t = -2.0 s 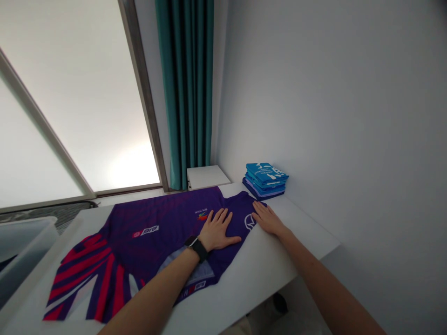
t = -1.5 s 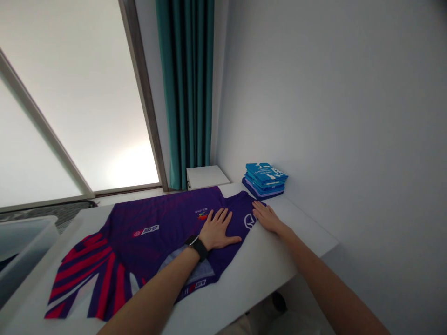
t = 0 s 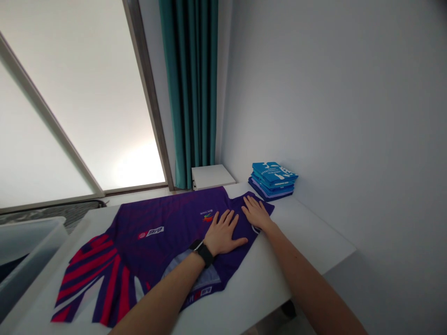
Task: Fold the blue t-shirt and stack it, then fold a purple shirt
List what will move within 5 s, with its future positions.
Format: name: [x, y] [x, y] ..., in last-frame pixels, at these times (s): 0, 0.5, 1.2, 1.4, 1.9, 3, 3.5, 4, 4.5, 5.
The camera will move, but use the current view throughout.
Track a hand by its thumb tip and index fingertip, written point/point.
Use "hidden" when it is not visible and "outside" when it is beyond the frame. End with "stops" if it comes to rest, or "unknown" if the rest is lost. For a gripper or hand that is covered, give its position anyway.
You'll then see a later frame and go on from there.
left hand: [247, 239]/[241, 216] [229, 198]/[230, 195] [229, 199]/[230, 197] [228, 200]/[230, 198] [225, 198]/[227, 195] [193, 206]/[196, 208] [200, 215]/[200, 215] [201, 220]/[197, 224] [201, 225]/[195, 226] [201, 226]/[195, 226]
right hand: [243, 207]/[244, 198] [252, 207]/[247, 200] [278, 206]/[275, 204] [276, 205]/[274, 205] [274, 201]/[271, 200] [218, 199]/[213, 193] [237, 207]/[229, 203] [213, 203]/[212, 204] [211, 200]/[211, 201] [210, 199]/[211, 200]

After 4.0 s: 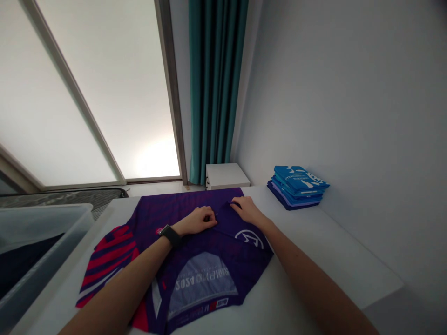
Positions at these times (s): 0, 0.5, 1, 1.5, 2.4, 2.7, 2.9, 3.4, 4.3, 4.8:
left hand: [218, 222]/[213, 226] [217, 227]/[211, 227] [218, 228]/[212, 228] [220, 202]/[220, 197] [210, 203]/[212, 199] [208, 204]/[211, 199] [208, 207]/[211, 204] [210, 209]/[213, 205] [210, 212]/[213, 211] [212, 214]/[214, 212]
right hand: [231, 205]/[229, 206] [228, 201]/[228, 202] [226, 200]/[227, 201] [226, 197]/[226, 199] [242, 197]/[237, 198] [244, 194]/[239, 195] [244, 199]/[238, 198] [245, 205]/[241, 206] [248, 205]/[248, 205] [250, 203]/[249, 202]

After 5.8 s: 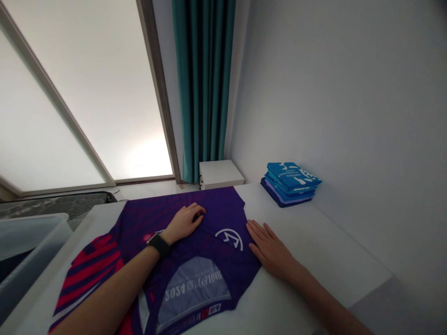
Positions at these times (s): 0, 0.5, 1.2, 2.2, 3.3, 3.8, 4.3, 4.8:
left hand: [202, 216]/[205, 215] [202, 215]/[205, 214] [201, 211]/[202, 211] [200, 210]/[202, 210] [201, 211]/[203, 211] [229, 198]/[230, 198] [241, 199]/[239, 201] [239, 204]/[240, 201]
right hand: [251, 244]/[243, 225] [251, 236]/[242, 222] [232, 231]/[232, 213] [232, 220]/[235, 205] [248, 214]/[242, 206] [245, 209]/[245, 209] [243, 211]/[245, 213] [245, 217]/[246, 219]

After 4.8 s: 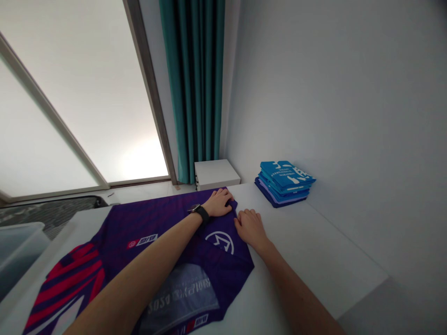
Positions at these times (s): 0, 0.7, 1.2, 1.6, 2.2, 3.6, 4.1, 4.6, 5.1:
purple shirt with red striped sleeve: [175, 246] [174, 246] [172, 255] stops
left hand: [231, 206]/[233, 202] [230, 210]/[231, 208] [231, 222]/[235, 211] [231, 221]/[234, 210] [231, 255]/[233, 229] [155, 276]/[163, 246] [138, 251]/[140, 229] [126, 226]/[123, 215] [110, 248]/[110, 228]
right hand: [237, 219]/[239, 221] [244, 219]/[246, 225] [236, 225]/[237, 213] [235, 256]/[231, 234] [250, 264]/[242, 245] [206, 266]/[207, 237] [205, 256]/[207, 231] [208, 215]/[215, 201] [183, 236]/[190, 216]

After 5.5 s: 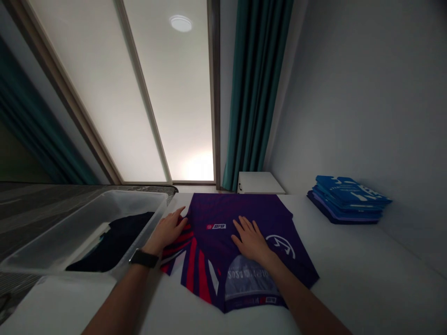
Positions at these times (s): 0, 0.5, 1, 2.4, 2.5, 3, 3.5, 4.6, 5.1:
left hand: [187, 218]/[185, 208] [184, 216]/[186, 208] [187, 220]/[192, 211] [196, 219]/[202, 218] [194, 218]/[198, 221] [185, 221]/[191, 217] [184, 220]/[191, 216] [187, 277]/[189, 272] [171, 279]/[171, 285]
right hand: [232, 235]/[234, 220] [234, 237]/[234, 223] [234, 237]/[234, 223] [214, 257]/[209, 263] [216, 250]/[211, 255] [226, 221]/[224, 219] [212, 215]/[210, 216] [227, 226]/[221, 218] [225, 233]/[218, 225]

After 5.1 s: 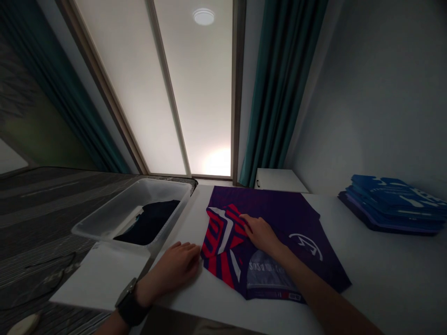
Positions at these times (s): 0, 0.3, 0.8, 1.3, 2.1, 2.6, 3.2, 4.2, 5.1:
left hand: [197, 259]/[197, 264] [206, 211]/[208, 210] [212, 208]/[215, 209] [211, 207]/[213, 205] [210, 206]/[213, 204] [212, 205]/[213, 204] [213, 260]/[211, 260] [208, 205]/[211, 201] [208, 205]/[212, 203]
right hand: [246, 224]/[239, 217] [247, 225]/[238, 217] [249, 224]/[241, 214] [271, 207]/[265, 204] [254, 214]/[252, 211] [274, 210]/[267, 209] [266, 218]/[255, 217] [266, 218]/[259, 214] [228, 198]/[227, 198]

